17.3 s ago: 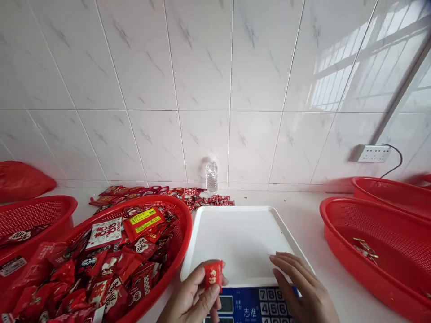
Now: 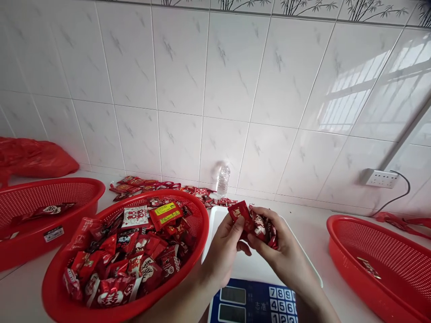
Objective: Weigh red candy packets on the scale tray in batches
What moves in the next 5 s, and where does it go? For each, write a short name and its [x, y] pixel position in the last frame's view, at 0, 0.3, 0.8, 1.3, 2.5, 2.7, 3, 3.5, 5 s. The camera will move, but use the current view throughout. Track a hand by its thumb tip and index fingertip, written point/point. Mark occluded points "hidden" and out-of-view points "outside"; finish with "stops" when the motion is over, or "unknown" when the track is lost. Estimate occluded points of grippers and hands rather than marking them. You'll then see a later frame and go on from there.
bunch of red candy packets: [260, 227] [278, 215] [264, 227] [248, 232] [244, 231] [244, 230] [241, 234] [241, 231] [252, 230]
red candy packet with gold print: [240, 214] [238, 218] [237, 223] [229, 219] hidden hidden hidden hidden hidden
left hand: [245, 216]/[251, 214] [237, 214]/[242, 214] [238, 215]/[241, 212] [239, 215]/[243, 215] [247, 222]/[244, 218] [243, 218]/[243, 217] [234, 213]/[242, 213] [255, 226]/[247, 220] [243, 234]/[247, 217]
right hand: [252, 234]/[252, 210] [271, 220]/[278, 200] [261, 221]/[256, 225] [249, 225]/[248, 233] [256, 219]/[252, 226] [258, 218]/[254, 226] [257, 223]/[256, 237] [252, 224]/[253, 239] [250, 224]/[243, 228]

